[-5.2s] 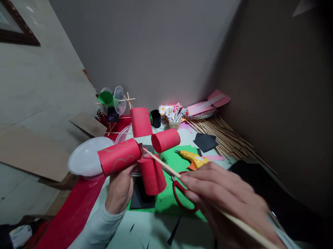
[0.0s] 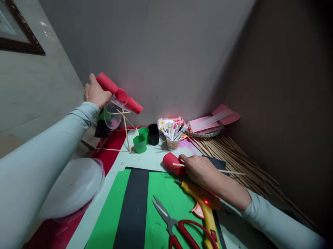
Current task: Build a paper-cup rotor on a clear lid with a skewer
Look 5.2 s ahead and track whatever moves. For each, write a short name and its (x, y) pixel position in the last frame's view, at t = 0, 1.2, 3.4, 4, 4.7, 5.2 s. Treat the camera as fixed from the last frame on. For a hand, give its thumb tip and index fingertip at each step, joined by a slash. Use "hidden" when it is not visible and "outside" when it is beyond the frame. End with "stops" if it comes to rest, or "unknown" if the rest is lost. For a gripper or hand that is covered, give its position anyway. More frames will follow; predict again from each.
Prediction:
clear lid rotor with red paper cups: (119, 98) (122, 100) (104, 94) (106, 95) stops
red paper cup: (173, 164) (147, 148) (148, 145) outside outside outside
wooden skewer: (209, 169) (154, 140) (183, 190) stops
red-handled scissors: (180, 228) (180, 228) (180, 228) (181, 226) (183, 223) (194, 215)
left hand: (112, 95)/(96, 78) (112, 93)/(98, 83) (65, 87)/(53, 77) outside/(163, 243) outside/(144, 227) outside/(143, 220)
right hand: (183, 167)/(184, 164) (159, 146)/(160, 146) (149, 152)/(152, 150) outside (178, 246)/(185, 245) (178, 245)/(178, 223)

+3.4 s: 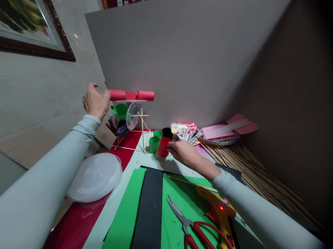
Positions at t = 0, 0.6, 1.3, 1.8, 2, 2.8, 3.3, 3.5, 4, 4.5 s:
red paper cup: (164, 147) outside (154, 235) (154, 237) (155, 233) outside outside outside (153, 247) outside
red-handled scissors: (191, 227) (193, 231) (194, 236) (204, 228) (206, 232) outside outside outside outside outside
left hand: (103, 92)/(95, 83) outside/(188, 233) (165, 235)/(166, 220) (171, 247)/(164, 214) outside/(163, 214) outside/(178, 238) outside/(182, 243) (169, 237)/(169, 222) (162, 234)/(162, 223) (166, 241)/(164, 228)
right hand: (166, 153)/(168, 152) outside (195, 245)/(202, 246) (200, 239)/(198, 222) unknown

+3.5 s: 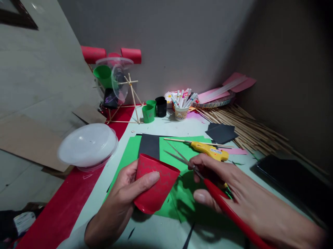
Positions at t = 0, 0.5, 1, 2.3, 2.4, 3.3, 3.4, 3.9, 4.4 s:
red paper cup: (155, 183) (150, 180) (152, 182) (154, 183) (153, 183) (158, 188) (158, 188) (157, 188) (163, 196)
red-handled scissors: (209, 185) (203, 194) (202, 197) hidden hidden (201, 202) (201, 201) (200, 199) (202, 202)
left hand: (163, 169)/(164, 161) (157, 168)/(157, 163) (161, 172)/(160, 167) (161, 168)/(160, 168) (161, 168)/(160, 167) (167, 174)/(168, 173) (166, 174)/(168, 172) (156, 162)/(162, 166) (158, 165)/(170, 170)
right hand: (188, 189)/(191, 176) (185, 211)/(187, 192) (183, 214)/(184, 194) unknown

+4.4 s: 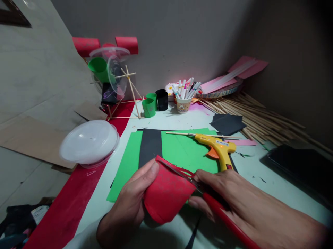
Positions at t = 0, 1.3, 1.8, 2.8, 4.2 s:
red paper cup: (166, 192) (174, 203) (161, 176) (152, 167) (175, 199)
red-handled scissors: (208, 196) (210, 200) (222, 167) (201, 165) (190, 161)
left hand: (161, 160)/(173, 164) (172, 168)/(184, 177) (157, 159)/(157, 145) (171, 186)/(154, 139) (150, 181)/(169, 144)
right hand: (188, 195)/(196, 204) (201, 194)/(203, 208) (191, 160)/(195, 169) (200, 168)/(196, 157) (185, 198)/(177, 164)

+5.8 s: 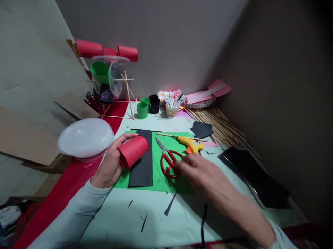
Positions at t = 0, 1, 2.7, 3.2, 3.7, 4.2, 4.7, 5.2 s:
red paper cup: (133, 151) (149, 155) (135, 149) (141, 154) (145, 160) (146, 168) stops
yellow hot glue gun: (190, 145) (190, 145) (201, 142) (194, 152) (185, 164) (181, 171) (177, 176) (175, 174)
left hand: (136, 143)/(137, 135) (151, 149)/(154, 134) (136, 144)/(137, 131) (142, 146)/(146, 139) (144, 151)/(151, 145) (140, 151)/(148, 150) (143, 153)/(146, 149) (144, 148)/(146, 151)
right hand: (187, 169)/(181, 165) (216, 175)/(212, 177) (193, 157)/(190, 148) unknown

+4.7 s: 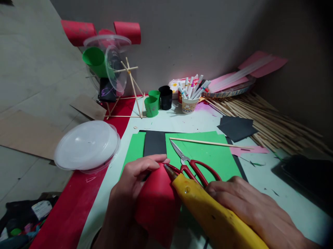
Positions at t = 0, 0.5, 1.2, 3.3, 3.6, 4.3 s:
red paper cup: (158, 203) (159, 202) (159, 200) hidden (140, 167) (148, 175)
yellow hot glue gun: (213, 214) (210, 215) (209, 215) (210, 214) (229, 205) (235, 153)
left hand: (154, 176)/(158, 171) (155, 167)/(159, 172) (159, 173)/(157, 166) unknown
right hand: (221, 247)/(200, 196) (222, 220)/(202, 197) (215, 233)/(198, 201) (218, 228)/(203, 205) (222, 216)/(210, 198) (229, 143)/(218, 164)

